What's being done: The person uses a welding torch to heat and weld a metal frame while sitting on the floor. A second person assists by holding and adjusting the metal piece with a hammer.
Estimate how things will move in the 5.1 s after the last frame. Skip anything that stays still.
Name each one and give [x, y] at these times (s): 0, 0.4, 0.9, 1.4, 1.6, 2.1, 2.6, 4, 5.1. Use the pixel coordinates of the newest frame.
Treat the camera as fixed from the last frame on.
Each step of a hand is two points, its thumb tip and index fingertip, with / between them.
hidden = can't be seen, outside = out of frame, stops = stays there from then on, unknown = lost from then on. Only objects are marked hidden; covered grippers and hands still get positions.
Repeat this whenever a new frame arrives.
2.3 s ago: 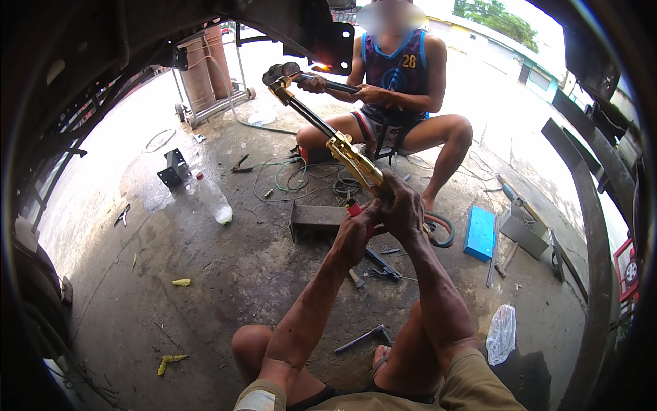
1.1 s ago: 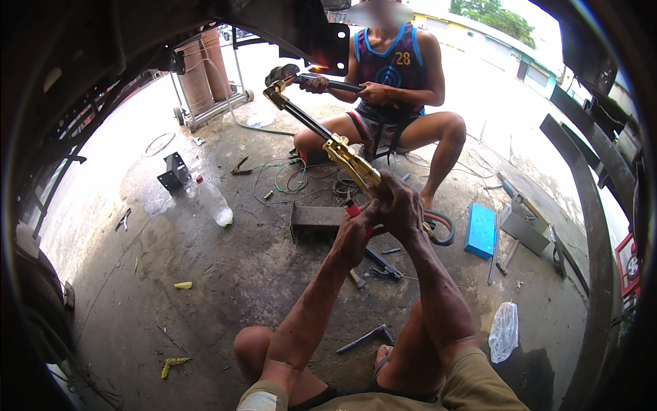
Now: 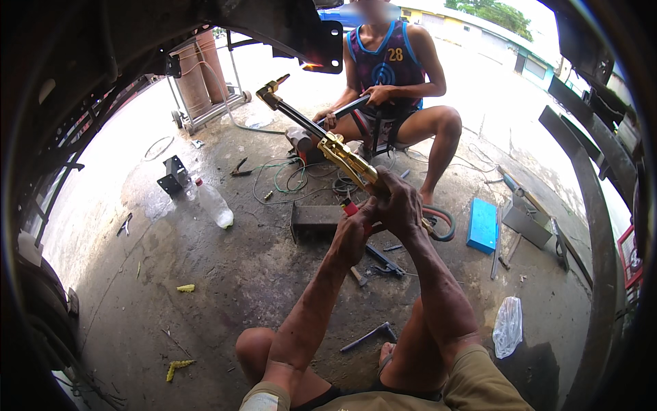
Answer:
left hand: [369, 196]/[386, 194] [371, 197]/[387, 197] [368, 197]/[382, 196] [361, 196]/[375, 194] [360, 196]/[374, 193] [370, 212]/[373, 191] [363, 200]/[375, 191] [375, 210]/[383, 197] [376, 209]/[385, 197]

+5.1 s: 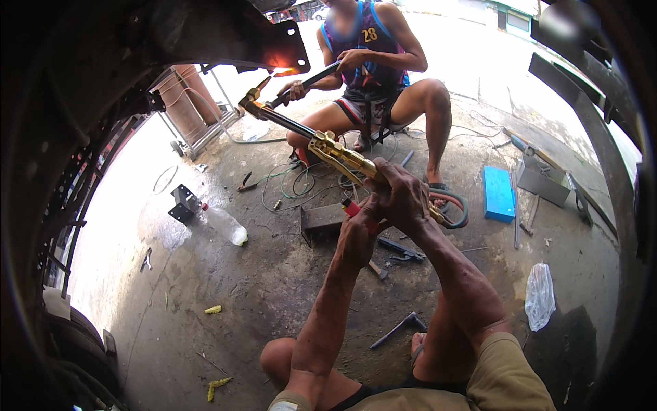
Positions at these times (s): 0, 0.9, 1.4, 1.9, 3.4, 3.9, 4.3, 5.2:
brass gas welding torch: [338, 154] [329, 165] [319, 171] [314, 179] [328, 176] [330, 174] [310, 144] [348, 125]
red lighter: [351, 209] [356, 221] [378, 229] hidden hidden hidden [344, 220] [343, 223]
left hand: [376, 203]/[384, 188] [372, 209]/[383, 207] [409, 244]/[412, 225] [399, 235]/[406, 228] [406, 226]/[403, 219] [404, 223]/[400, 218] [368, 214]/[370, 215] [359, 208]/[374, 220]
right hand: [370, 183]/[375, 163] [363, 193]/[367, 172] [347, 202]/[347, 181] [344, 209]/[346, 187] [367, 195]/[368, 173] [372, 194]/[372, 171] [346, 173]/[344, 156] [359, 160]/[352, 159]

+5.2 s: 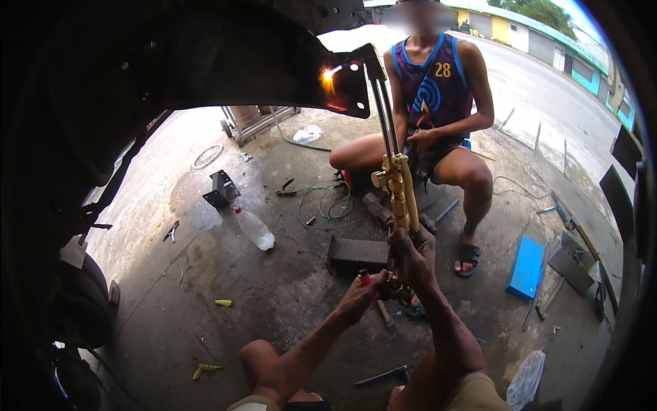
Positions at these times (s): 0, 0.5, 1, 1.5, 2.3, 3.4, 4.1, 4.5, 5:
brass gas welding torch: [396, 183] [421, 196] [429, 212] [421, 215] [369, 235] [379, 181] [375, 177] stops
red lighter: [364, 277] [380, 289] [388, 310] [379, 310] [365, 321] [346, 293] stops
left hand: [384, 270]/[395, 281] [398, 284]/[408, 293] [407, 304]/[418, 317] [395, 307]/[406, 318] [382, 323]/[386, 334] [362, 286]/[376, 298] [355, 283]/[368, 296] [355, 282]/[369, 293] [357, 283]/[372, 294]
right hand: [396, 230]/[390, 224] [418, 244]/[407, 240] [422, 267]/[414, 260] [414, 261]/[407, 263] [372, 273]/[368, 281] [376, 227]/[372, 237] [371, 223]/[365, 231] stops

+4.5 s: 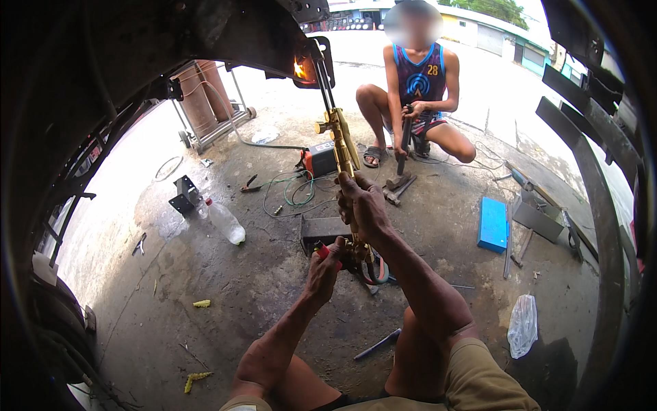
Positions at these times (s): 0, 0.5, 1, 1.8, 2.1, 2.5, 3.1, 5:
red lighter: [322, 251] [324, 250] [274, 224] [448, 211] [269, 230] [319, 246] [325, 250] [324, 254]
left hand: [336, 238]/[350, 250] [338, 239]/[353, 250] [286, 195]/[262, 170] [484, 202]/[500, 226] [275, 197]/[309, 197] [330, 229]/[343, 234] [342, 236]/[355, 239] [342, 242]/[354, 240]

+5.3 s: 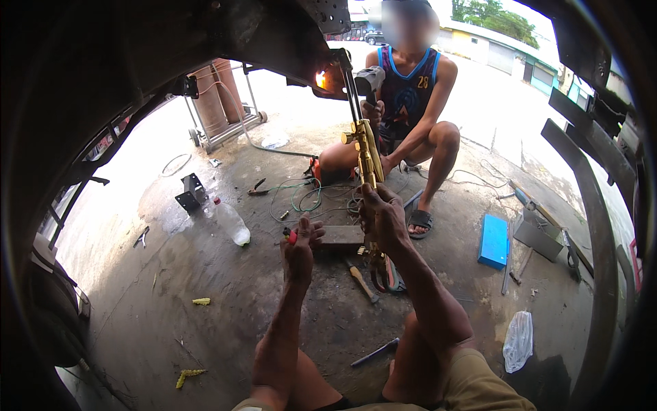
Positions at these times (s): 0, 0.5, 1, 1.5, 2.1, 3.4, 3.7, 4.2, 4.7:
brass gas welding torch: [364, 146] [364, 146] [366, 147] [359, 147] [357, 144] [372, 149] [370, 143] [372, 154] [381, 163]
red lighter: [292, 236] [182, 183] [301, 220] [313, 246] hidden [350, 258] [347, 255] [355, 263] [359, 265]
left hand: [305, 219]/[312, 216] [172, 165]/[158, 170] [308, 197]/[323, 206] [323, 229]/[325, 226] [191, 76]/[186, 83] [372, 256]/[379, 253] [369, 250]/[378, 247] [377, 261]/[385, 259] [382, 266]/[388, 264]
right hand: [366, 183]/[359, 190] [372, 185]/[364, 192] [369, 184]/[362, 192] [364, 183]/[358, 190] [371, 185]/[362, 191] [377, 186]/[368, 193] [374, 180]/[365, 188] [378, 191]/[371, 199] [383, 201]/[376, 209]

